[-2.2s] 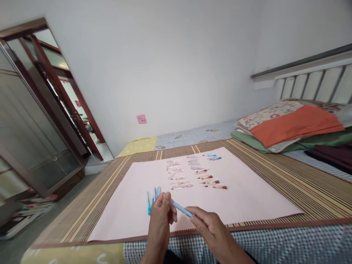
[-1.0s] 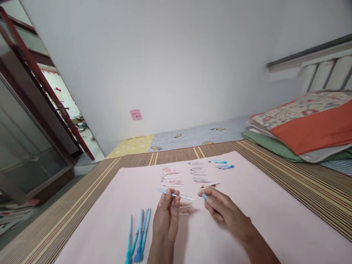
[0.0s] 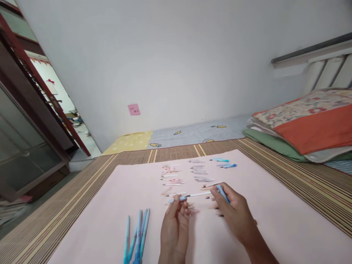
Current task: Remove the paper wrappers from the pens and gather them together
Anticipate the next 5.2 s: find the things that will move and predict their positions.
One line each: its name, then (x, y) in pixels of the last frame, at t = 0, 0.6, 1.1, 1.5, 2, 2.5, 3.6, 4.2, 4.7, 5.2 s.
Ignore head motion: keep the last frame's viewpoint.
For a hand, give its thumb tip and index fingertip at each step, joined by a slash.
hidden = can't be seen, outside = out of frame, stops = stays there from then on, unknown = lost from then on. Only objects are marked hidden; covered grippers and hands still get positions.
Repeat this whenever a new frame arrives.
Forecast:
blue pen rear barrel: (223, 194) (217, 197) (217, 201) (217, 205) (226, 191) (232, 181) (193, 210) (210, 196) (206, 197) (199, 199)
light blue pen front barrel: (178, 199) (187, 201) (189, 203) (190, 204) (189, 205) hidden (185, 198) (186, 206) (182, 199) (181, 197)
white pen refill: (199, 194) (193, 197) (193, 196) (199, 202) (209, 189) (216, 179) (184, 202) (192, 213) (200, 224) (200, 221)
left hand: (179, 197)/(179, 197) (190, 199)/(187, 195) (194, 201)/(193, 198) (191, 200)/(192, 196) (195, 202)/(193, 201) (204, 200)/(208, 198) (182, 194)/(185, 188) (183, 201)/(184, 198) (190, 196)/(191, 202) (190, 195)/(188, 202)
right hand: (212, 189)/(212, 197) (206, 190)/(210, 201) (207, 197)/(214, 209) (210, 202)/(214, 213) (204, 203)/(198, 209) (224, 181)/(221, 184) (192, 209)/(185, 210) (196, 193)/(196, 195) (193, 196)/(192, 197) (202, 197)/(199, 200)

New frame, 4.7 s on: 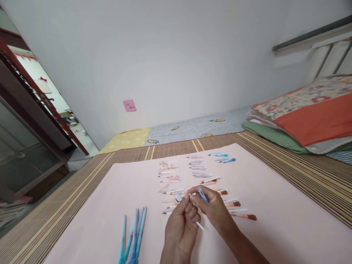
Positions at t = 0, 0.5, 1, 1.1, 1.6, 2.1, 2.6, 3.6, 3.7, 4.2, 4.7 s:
blue pen rear barrel: (203, 195) (196, 197) (194, 198) (193, 198) (185, 204) (191, 204) (208, 191) (238, 169) stops
light blue pen front barrel: (179, 197) (177, 196) (176, 195) (176, 195) (176, 199) (177, 194) (195, 186) (229, 167) (230, 167) (231, 166) (233, 168)
white pen refill: (197, 223) (197, 220) (197, 219) (197, 219) (175, 201) (178, 198) (199, 188) (232, 170) stops
left hand: (187, 194)/(187, 201) (187, 193)/(184, 201) (186, 192)/(185, 201) (184, 192)/(185, 197) (180, 195)/(182, 188) (183, 193)/(186, 185) (191, 194)/(198, 186) (188, 196)/(200, 191) (189, 197)/(200, 192) (191, 197)/(200, 193) (208, 202)/(220, 202)
right hand: (190, 194)/(189, 195) (199, 195)/(196, 198) (194, 197)/(192, 198) (194, 196)/(192, 196) (188, 204)/(185, 206) (187, 204)/(182, 202) (206, 194)/(203, 194) (239, 169)/(233, 165) (240, 170)/(235, 165) (241, 168)/(236, 169) (241, 172)/(236, 172)

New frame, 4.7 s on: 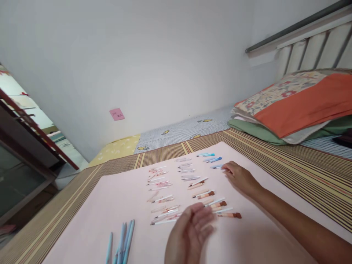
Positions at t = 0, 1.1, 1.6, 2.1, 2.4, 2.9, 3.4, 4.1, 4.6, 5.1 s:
blue pen rear barrel: hidden hidden (174, 255) (168, 241) (166, 241) (178, 248) (180, 254) (187, 250) (195, 238) (204, 229)
light blue pen front barrel: hidden hidden (153, 236) (153, 230) (152, 230) (158, 231) (159, 237) (155, 231) (152, 226) (153, 222)
white pen refill: hidden hidden hidden hidden hidden hidden hidden (172, 235) (175, 225) (175, 218)
left hand: (191, 208)/(202, 206) (122, 231)/(119, 228) (154, 227)/(160, 228) (155, 225)/(160, 218) (153, 225)/(159, 221) (154, 225)/(157, 227) (154, 224)/(157, 242) (152, 219)/(152, 233) (148, 217)/(149, 229) (148, 217)/(150, 226)
right hand: (227, 171)/(222, 171) outside (179, 230)/(170, 233) (170, 230)/(177, 244) (166, 235)/(168, 249) (171, 239)/(175, 254) (172, 244)/(172, 254) (177, 241)/(172, 239) (187, 225)/(183, 229) (193, 216)/(193, 223)

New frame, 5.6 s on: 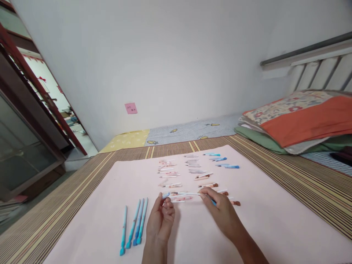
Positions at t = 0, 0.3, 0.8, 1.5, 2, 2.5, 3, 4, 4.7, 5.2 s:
blue pen rear barrel: (212, 201) (212, 200) hidden hidden hidden (220, 196) (207, 196) (210, 203) (207, 204) (191, 204)
light blue pen front barrel: (166, 196) (167, 196) (172, 197) (181, 199) (183, 199) (184, 200) (175, 200) (182, 202) (186, 203) (181, 203)
white pen refill: (186, 193) (187, 194) (189, 195) (194, 196) (199, 194) (195, 190) (189, 193) (191, 199) (194, 202) (212, 188)
left hand: (163, 195)/(163, 198) (164, 194)/(165, 198) (168, 194)/(170, 197) (178, 198)/(177, 196) (180, 201)/(178, 199) (179, 198)/(179, 195) (175, 197)/(172, 195) (187, 201)/(184, 199) stops
right hand: (202, 193)/(200, 199) (204, 193)/(200, 198) (206, 194)/(200, 195) (210, 194)/(202, 194) (215, 192)/(208, 189) (213, 189)/(208, 191) (203, 193)/(198, 191) (200, 202)/(200, 205) (201, 203)/(197, 205) (189, 203)/(181, 199)

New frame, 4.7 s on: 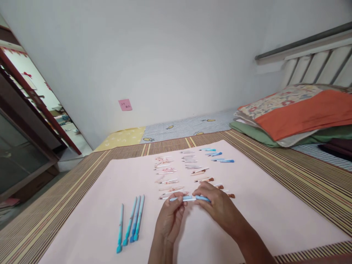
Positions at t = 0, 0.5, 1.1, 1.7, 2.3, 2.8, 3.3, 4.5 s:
blue pen rear barrel: (203, 199) (187, 200) (227, 170) (232, 166) (231, 167) (233, 166) (238, 167) (233, 167)
light blue pen front barrel: (182, 199) (176, 199) (220, 170) (224, 164) stops
white pen refill: (189, 198) (207, 183) (221, 172) (227, 168) stops
left hand: (183, 196)/(182, 195) (182, 195)/(180, 194) (185, 192)/(190, 191) (183, 191)/(187, 192) (183, 191)/(186, 193) (181, 192)/(184, 193) (180, 191)/(183, 192) (179, 192)/(181, 192)
right hand: (197, 198)/(193, 201) (185, 199)/(177, 195) (225, 170)/(221, 171) (231, 167)/(228, 166) (233, 168)/(227, 166) (235, 167)/(230, 167) (242, 168)/(238, 164) (229, 161)/(223, 159)

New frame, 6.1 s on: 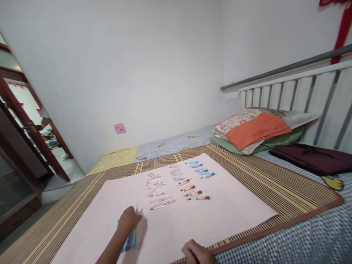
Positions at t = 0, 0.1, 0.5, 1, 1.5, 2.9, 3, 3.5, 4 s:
turquoise pen rear barrel: (135, 239) (148, 231) (182, 205) (178, 203) (184, 204) (186, 206) (186, 205) (186, 202) (188, 200)
pale turquoise pen front barrel: (136, 214) (141, 210) (172, 196) (170, 198) (172, 200) (163, 199) (163, 199) (163, 198) (159, 199)
left hand: (142, 208)/(139, 212) (147, 206)/(142, 213) (176, 197)/(174, 197) (166, 195)/(167, 193) (166, 193)/(169, 197) (163, 194)/(163, 198) (164, 194)/(162, 198) (165, 194)/(163, 197) (158, 196)/(159, 196)

